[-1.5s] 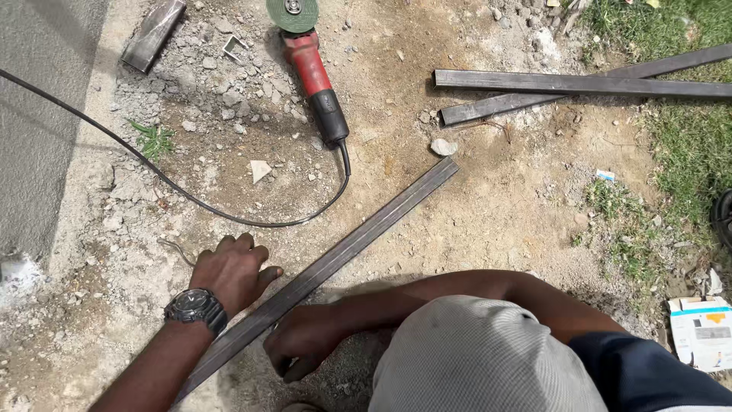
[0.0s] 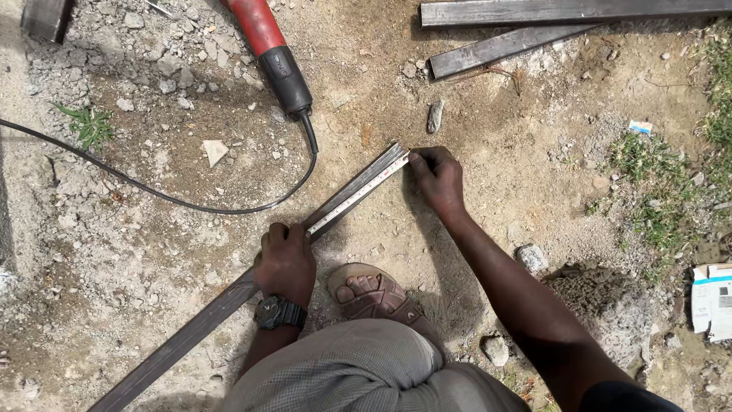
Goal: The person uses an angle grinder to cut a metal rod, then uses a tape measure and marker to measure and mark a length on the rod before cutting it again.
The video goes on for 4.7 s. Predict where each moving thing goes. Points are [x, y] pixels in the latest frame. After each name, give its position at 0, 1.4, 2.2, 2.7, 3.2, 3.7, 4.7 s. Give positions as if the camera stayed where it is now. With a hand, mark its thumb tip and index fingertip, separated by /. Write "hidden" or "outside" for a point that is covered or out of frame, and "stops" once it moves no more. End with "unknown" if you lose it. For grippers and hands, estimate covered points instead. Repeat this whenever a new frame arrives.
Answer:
red and black angle grinder: [263, 32] [263, 32] [263, 32] [263, 32] [263, 32] [263, 32] [341, 46]
long square steel tube: [246, 286] [252, 297] [248, 270] [249, 282] [272, 282] [295, 285] [317, 266]
small tape measure: [297, 240] [308, 246] [447, 208] [531, 185] [533, 178] [541, 179] hidden
small thin marker: hidden [410, 176] [394, 226] hidden hidden hidden hidden
left hand: [308, 235]/[301, 234] [317, 243]/[308, 243] [353, 199]/[317, 181] [295, 271]/[262, 253] [292, 279]/[268, 284] [307, 280]/[275, 277] [411, 161]/[384, 143]
right hand: [414, 158]/[415, 156] [409, 180]/[409, 175] [395, 238]/[389, 216] [529, 181]/[545, 163] [524, 178]/[527, 170] [456, 135]/[467, 115] [338, 75]/[340, 72]

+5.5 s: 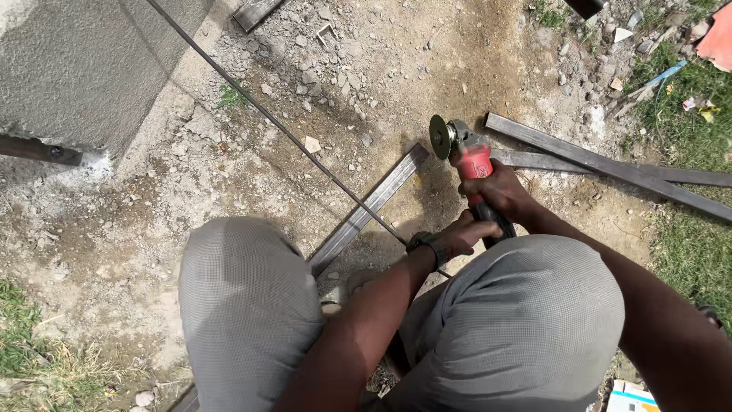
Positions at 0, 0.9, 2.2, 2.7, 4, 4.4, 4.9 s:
red and black angle grinder: [475, 169] [488, 163] [482, 164] [484, 162] [476, 158] [477, 155] [475, 146]
long square steel tube: [315, 263] [315, 263] [343, 233] [335, 234] [331, 227] stops
left hand: [493, 217]/[482, 220] [493, 166]/[496, 184] [418, 181]/[404, 162] [400, 175]/[393, 166] stops
right hand: [470, 186]/[469, 175] [482, 178]/[484, 167] [471, 184]/[480, 177] [472, 182]/[483, 171] [466, 179]/[480, 166] [466, 177]/[481, 163] [464, 168]/[479, 156]

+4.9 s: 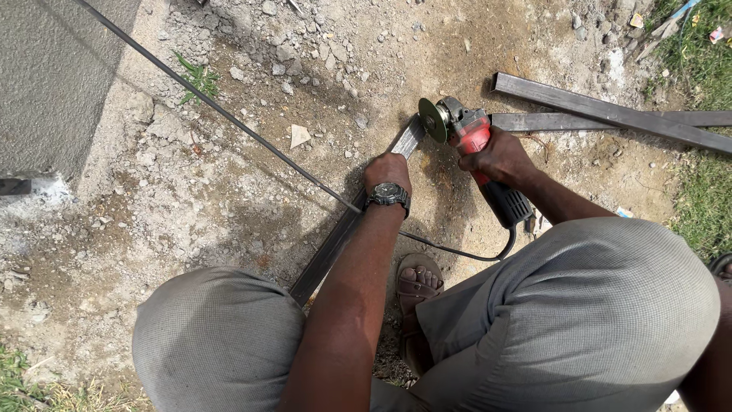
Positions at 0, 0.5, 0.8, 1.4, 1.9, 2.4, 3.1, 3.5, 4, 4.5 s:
long square steel tube: [328, 252] [326, 249] [327, 247] [325, 248] [327, 245] [328, 245] [323, 242] stops
left hand: [394, 178]/[388, 171] [394, 180]/[389, 172] [394, 177]/[390, 171] [395, 177]/[392, 172] [401, 177]/[396, 170] [400, 174]/[396, 170] [398, 171]/[396, 167] [399, 169]/[396, 165] [400, 166]/[397, 163] [399, 163]/[396, 160]

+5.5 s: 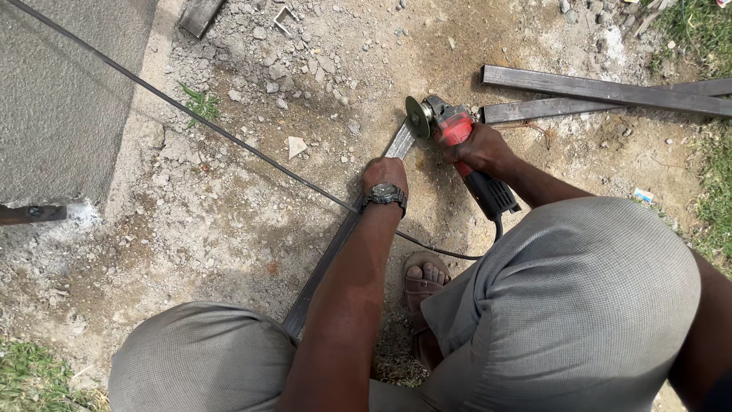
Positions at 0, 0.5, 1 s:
red and black angle grinder: [460, 140] [451, 169] [305, 102]
long square steel tube: [327, 261] [320, 276] [320, 276]
left hand: [392, 179]/[387, 174] [440, 256]/[476, 234] [214, 291]/[214, 236]
right hand: [449, 159]/[458, 147] [445, 155]/[436, 151] [293, 98]/[294, 90]

